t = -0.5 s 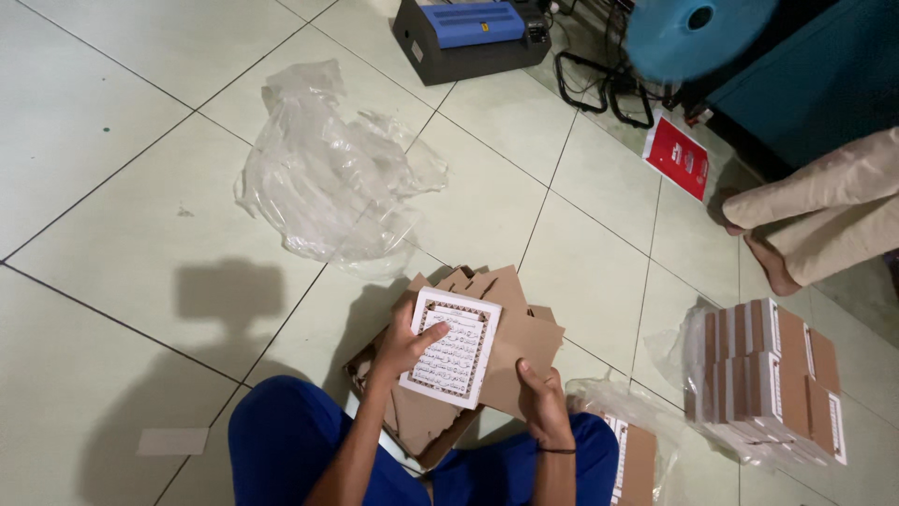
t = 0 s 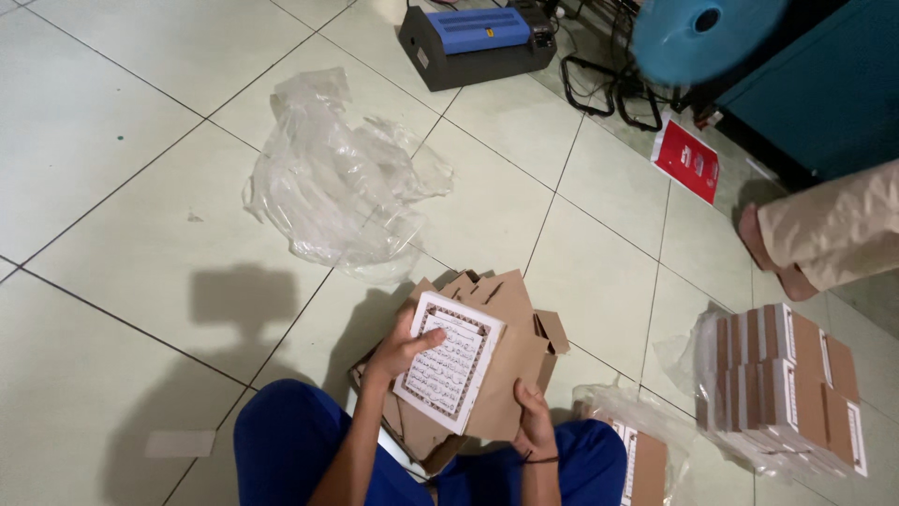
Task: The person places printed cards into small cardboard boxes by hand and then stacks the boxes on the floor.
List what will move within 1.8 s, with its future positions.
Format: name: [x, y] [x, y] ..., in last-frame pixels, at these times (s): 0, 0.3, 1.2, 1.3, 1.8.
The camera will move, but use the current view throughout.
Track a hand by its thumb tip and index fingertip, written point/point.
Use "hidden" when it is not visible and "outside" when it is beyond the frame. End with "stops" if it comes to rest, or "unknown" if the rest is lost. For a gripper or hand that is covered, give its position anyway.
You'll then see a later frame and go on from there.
white printed booklet with ornate border: [448, 361] [452, 362] [434, 360] [438, 364] [432, 376]
brown cardboard sheet: [507, 385] [505, 385] [464, 369] [465, 372] [459, 381]
left hand: [446, 343]/[450, 328] [452, 330]/[456, 338] [422, 304]/[425, 339] [433, 310]/[442, 348] [422, 321]/[432, 349]
right hand: [520, 389]/[512, 369] [518, 390]/[504, 374] [481, 370]/[465, 362] [483, 371]/[471, 358] [474, 386]/[468, 366]

